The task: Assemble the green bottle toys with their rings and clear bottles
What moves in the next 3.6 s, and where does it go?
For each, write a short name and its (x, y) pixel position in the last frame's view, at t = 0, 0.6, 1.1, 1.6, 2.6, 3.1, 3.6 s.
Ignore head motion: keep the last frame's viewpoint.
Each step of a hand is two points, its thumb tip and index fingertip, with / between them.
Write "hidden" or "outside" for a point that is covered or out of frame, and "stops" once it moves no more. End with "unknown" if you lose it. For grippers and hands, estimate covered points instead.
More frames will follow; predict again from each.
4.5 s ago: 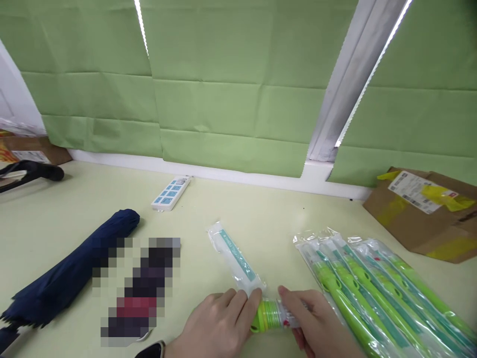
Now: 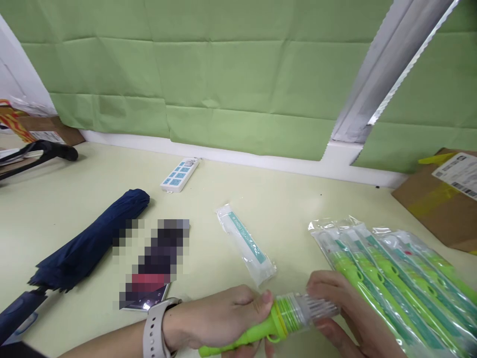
green plastic toy handle: (258, 329) (264, 315) (265, 307) (265, 306) (259, 287) (268, 306) (267, 306)
clear plastic dome cap: (313, 308) (315, 301) (313, 295) (309, 296) (316, 274) stops
small translucent bottle with red dot: (304, 311) (303, 302) (299, 296) (297, 297) (282, 273) (296, 294) hidden
left hand: (272, 286)/outside (287, 344)/(276, 302) (276, 329)/(273, 291) (274, 326)/(274, 295) (266, 297)/(272, 270) (274, 322)/(283, 286) (272, 320)/(277, 283)
right hand: (319, 319)/(308, 298) (310, 306)/(305, 283) (295, 293)/(296, 264) (307, 303)/(302, 282) (316, 276)/(320, 261) (321, 298)/(323, 275) unknown

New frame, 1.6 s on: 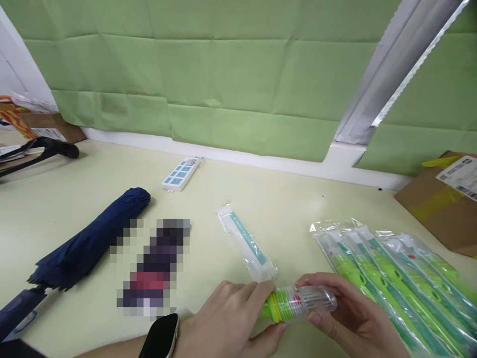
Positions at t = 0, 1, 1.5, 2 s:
green plastic toy handle: (267, 308) (260, 290) (269, 309) (269, 308)
clear plastic dome cap: (312, 299) (319, 277) stops
small translucent bottle with red dot: (300, 300) (284, 275) (299, 297) hidden
left hand: (276, 330)/(276, 298) (268, 299)/(274, 272) (276, 325)/(285, 289) (273, 324)/(279, 286)
right hand: (310, 307)/(304, 286) (319, 279)/(322, 263) (324, 301)/(326, 279) unknown

